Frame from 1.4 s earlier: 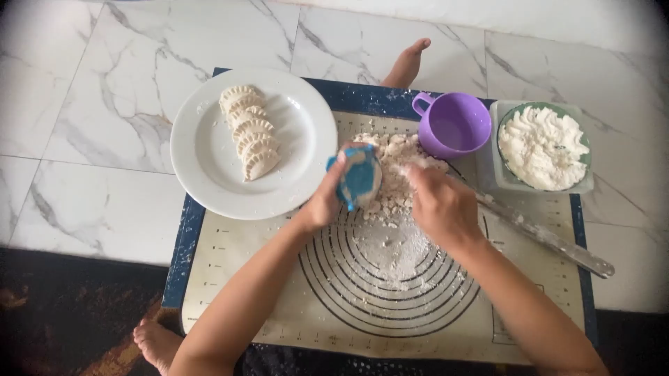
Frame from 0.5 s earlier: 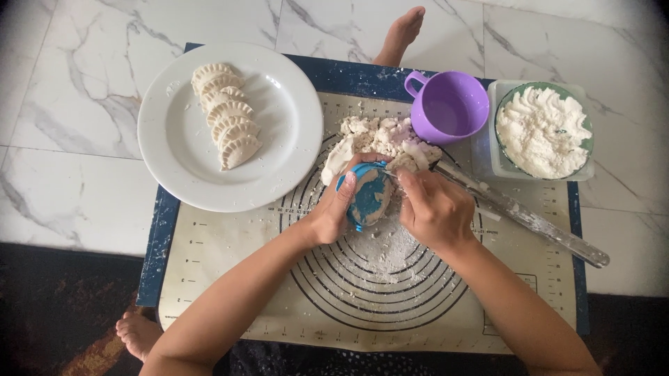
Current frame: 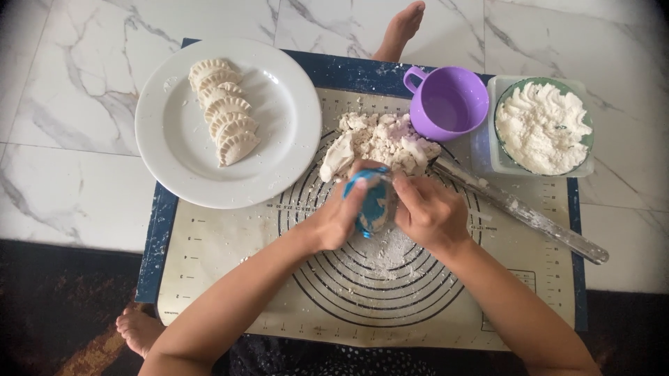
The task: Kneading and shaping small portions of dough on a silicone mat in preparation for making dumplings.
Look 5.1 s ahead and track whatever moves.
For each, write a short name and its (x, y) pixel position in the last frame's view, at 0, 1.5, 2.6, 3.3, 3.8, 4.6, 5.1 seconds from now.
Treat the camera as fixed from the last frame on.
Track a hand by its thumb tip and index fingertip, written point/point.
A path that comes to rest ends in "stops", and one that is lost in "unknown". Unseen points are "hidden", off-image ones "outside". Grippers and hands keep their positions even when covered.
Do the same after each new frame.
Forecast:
blue plastic dumpling mold: (372, 202) (372, 203) (348, 181) (349, 178) (347, 179) (354, 183) (356, 179)
white plastic spoon: hidden (454, 201) (360, 216) (358, 215) hidden hidden (367, 213)
left hand: (363, 175)/(390, 163) (357, 164)/(402, 189) (331, 207)/(369, 147) (330, 198)/(369, 144) (333, 203)/(368, 151) (339, 201)/(371, 148) (342, 210)/(371, 148)
right hand: (413, 179)/(390, 173) (390, 203)/(378, 211) (377, 210)/(360, 211) (379, 207)/(358, 211) (384, 210)/(349, 203) (386, 201)/(367, 203) (374, 209)/(365, 209)

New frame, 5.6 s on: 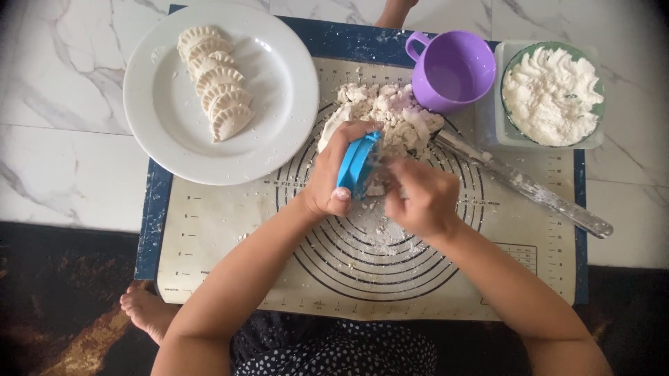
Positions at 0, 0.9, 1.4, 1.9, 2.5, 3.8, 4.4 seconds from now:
blue plastic dumpling mold: (358, 164) (364, 169) (362, 173) (369, 156) (383, 176) (371, 167) (363, 170)
white plastic spoon: (407, 196) (478, 200) hidden hidden hidden (488, 198) (479, 198)
left hand: (344, 197)/(374, 125) (369, 200)/(383, 133) (367, 198)/(381, 142) (375, 185)/(388, 116) (408, 212)/(380, 115) (381, 193)/(393, 122) (374, 203)/(396, 131)
right hand: (394, 174)/(379, 163) (401, 156)/(395, 153) (396, 170)/(391, 173) (402, 157)/(393, 159) (365, 182)/(398, 156) (418, 162)/(393, 145) (405, 168)/(395, 163)

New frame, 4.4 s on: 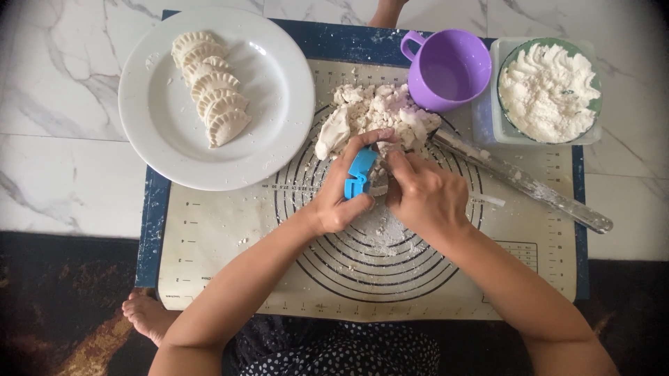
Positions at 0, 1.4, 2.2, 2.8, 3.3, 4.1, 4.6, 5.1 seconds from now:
blue plastic dumpling mold: (361, 172) (345, 173) (350, 173) (357, 175) stops
white plastic spoon: (479, 197) (381, 166) (380, 174) (389, 171) (392, 168) (475, 179) (472, 172) (468, 170)
left hand: (373, 205)/(393, 132) (352, 204)/(378, 114) (363, 205)/(384, 117) (371, 208)/(393, 121) (374, 208)/(395, 122) (374, 207)/(398, 122) (372, 207)/(391, 122) (368, 213)/(390, 124)
right hand: (404, 169)/(394, 164) (390, 167)/(380, 170) (396, 177)/(384, 170) (407, 176)/(395, 171) (412, 167)/(403, 164) (398, 182)/(387, 175) (400, 179)/(390, 161) (386, 179)/(392, 183)

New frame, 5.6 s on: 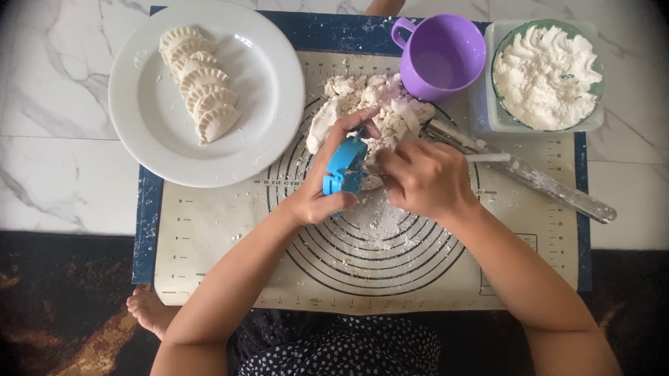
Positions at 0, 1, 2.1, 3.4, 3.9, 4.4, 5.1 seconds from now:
blue plastic dumpling mold: (346, 168) (339, 187) (383, 152) (350, 147) (355, 154) (353, 153) (344, 151)
white plastic spoon: (473, 158) (385, 180) (436, 161) (393, 135) (388, 140) (386, 136) (387, 144)
left hand: (359, 203)/(374, 106) (360, 213)/(347, 154) (373, 158)/(371, 134) (328, 117)/(348, 125) (345, 134)/(365, 125) (344, 140)/(366, 125) (333, 143)/(351, 128)
right hand: (396, 166)/(387, 164) (362, 186)/(364, 168) (396, 154)/(402, 130) (392, 140)/(395, 139) (400, 142)/(392, 137) (415, 137)/(397, 133) (408, 141)/(390, 140)

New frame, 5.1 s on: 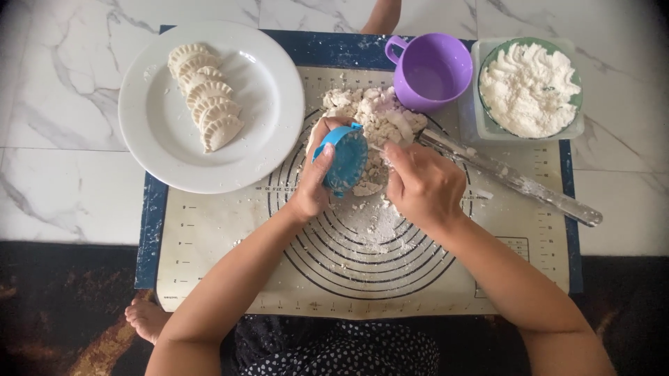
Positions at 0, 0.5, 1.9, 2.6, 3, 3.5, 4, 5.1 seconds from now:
blue plastic dumpling mold: (343, 159) (355, 167) (371, 199) (366, 234) (361, 239) (353, 230) (339, 160) (352, 171)
white plastic spoon: (383, 153) (382, 150) (473, 168) (460, 171) (459, 179) (448, 172) (416, 169) (460, 174)
left hand: (332, 151)/(349, 138) (356, 158)/(371, 127) (365, 165)/(396, 167) (378, 170)/(401, 193) (402, 170)/(379, 215) (393, 171)/(393, 216) (307, 134)/(367, 120) (336, 149)/(384, 137)
right hand: (402, 150)/(385, 150) (409, 148)/(385, 142) (411, 159)/(383, 167) (382, 189)/(381, 199) (379, 200)/(382, 207) (364, 200)/(373, 201) (381, 172)/(388, 163) (395, 177)/(365, 170)

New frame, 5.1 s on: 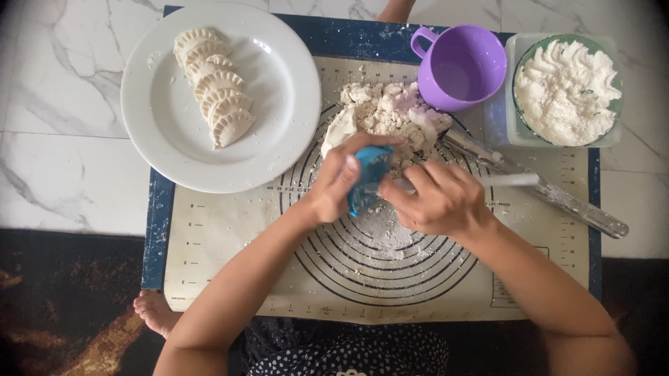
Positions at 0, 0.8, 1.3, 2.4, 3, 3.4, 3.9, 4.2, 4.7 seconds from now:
white plastic spoon: (481, 182) (474, 188) (468, 192) (462, 185) (460, 184) (458, 184) (466, 188) stops
left hand: (352, 156)/(401, 139) (355, 186)/(385, 131) (342, 179)/(383, 127) (331, 189)/(383, 134) (335, 192)/(383, 137) (337, 186)/(384, 135) (344, 187)/(384, 131) (348, 187)/(384, 132) (352, 190)/(386, 134)
right hand: (409, 181)/(378, 173) (399, 192)/(387, 192) (392, 188)/(368, 187) (394, 195)/(371, 189) (379, 198)/(372, 197) (381, 196)/(372, 196) (384, 197)/(374, 193) (389, 187)/(375, 186) (389, 186)/(380, 188)

